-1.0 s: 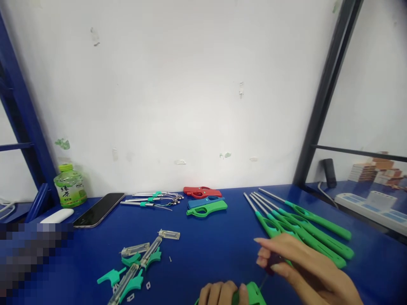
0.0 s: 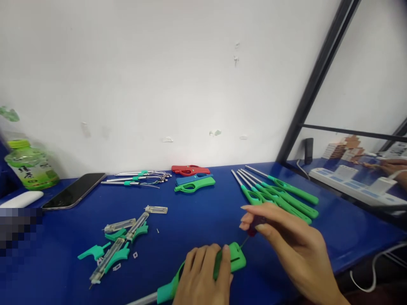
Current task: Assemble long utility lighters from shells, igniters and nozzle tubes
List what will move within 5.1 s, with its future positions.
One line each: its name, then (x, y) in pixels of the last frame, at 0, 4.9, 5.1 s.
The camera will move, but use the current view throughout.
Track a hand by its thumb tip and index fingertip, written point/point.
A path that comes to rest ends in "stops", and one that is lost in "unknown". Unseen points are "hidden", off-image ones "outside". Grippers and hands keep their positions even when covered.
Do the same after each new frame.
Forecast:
screwdriver with red and clear handle: (251, 232) (222, 228) (222, 228)
assembled green utility lighter: (181, 276) (254, 226) (254, 226)
green lighter shell half (cover): hidden (209, 201) (216, 193)
left hand: (218, 264)/(227, 249) (220, 294)/(235, 284) (217, 294)/(229, 277)
right hand: (255, 223)/(240, 211) (205, 213)/(204, 200) (208, 201)/(210, 192)

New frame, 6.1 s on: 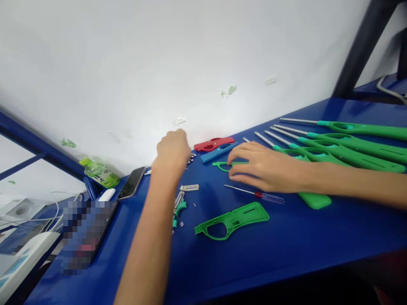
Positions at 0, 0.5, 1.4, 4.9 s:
metal nozzle tube with teal collar and igniter wires: (164, 170) (163, 170) (160, 180) (196, 260)
left hand: (192, 146)/(186, 143) (171, 175)/(168, 168) (161, 184)/(160, 180) unknown
right hand: (233, 178)/(232, 179) (245, 233)/(235, 214) (243, 224)/(232, 213) (242, 238)/(236, 236)

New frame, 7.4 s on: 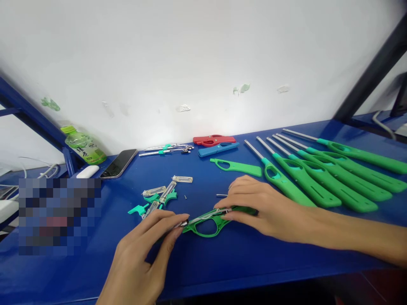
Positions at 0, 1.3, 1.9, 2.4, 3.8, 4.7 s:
metal nozzle tube with teal collar and igniter wires: (165, 232) (162, 238) (163, 242) (163, 241) (165, 241) (160, 236)
left hand: (179, 229)/(188, 218) (180, 226)/(186, 218) (181, 232)/(192, 224) (176, 231)/(185, 224) (184, 231)/(183, 235) (155, 213)/(152, 208)
right hand: (224, 219)/(215, 213) (227, 215)/(221, 210) (227, 217)/(223, 218) (228, 217)/(222, 219) (228, 227)/(223, 229) (230, 229)/(230, 228)

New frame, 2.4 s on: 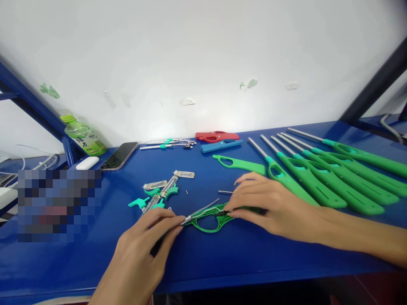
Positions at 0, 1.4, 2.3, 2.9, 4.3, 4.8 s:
green lighter shell half (base): (220, 216) (220, 221) (221, 220) (221, 220) (226, 225) (227, 227)
metal nozzle tube with teal collar and igniter wires: (164, 235) (166, 235) (161, 230) (162, 227) (153, 230) (157, 228)
teal plastic trigger: (159, 208) (159, 208) (159, 208) (150, 205) (215, 223) (218, 225)
left hand: (177, 225)/(186, 219) (185, 225)/(184, 230) (155, 207)/(153, 201) (152, 204)/(153, 200) (198, 224)/(211, 220) (199, 220)/(210, 224)
right hand: (231, 213)/(225, 215) (231, 223)/(225, 225) (233, 226)/(232, 224) (233, 227)/(230, 218) (234, 228)/(234, 231) (235, 227)/(234, 233)

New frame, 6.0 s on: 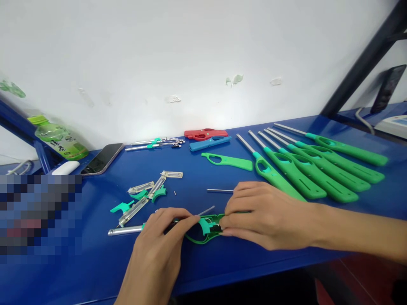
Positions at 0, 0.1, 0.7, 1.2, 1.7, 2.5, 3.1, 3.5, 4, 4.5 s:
green lighter shell half (base): (214, 227) (214, 227) (215, 228) (215, 229) (214, 229) (219, 232) stops
metal nozzle tube with teal collar and igniter wires: (143, 228) (143, 228) (141, 235) (142, 235) (141, 235) (145, 241) (146, 241) (145, 241) (146, 241) (145, 244)
left hand: (180, 223)/(197, 220) (180, 224)/(198, 220) (195, 234)/(202, 222) (197, 231)/(202, 224) (196, 232)/(201, 224) (202, 238)/(203, 222) (201, 236)/(204, 228) (200, 235)/(204, 227) (200, 236)/(204, 227) (202, 239)/(204, 221)
right hand: (223, 232)/(223, 231) (224, 232)/(223, 231) (228, 225)/(229, 232) (225, 232)/(227, 235) (223, 237)/(226, 236) (232, 213)/(211, 221) (239, 213)/(215, 225) (240, 215)/(216, 226) (224, 222)/(213, 227) (211, 196)/(202, 195)

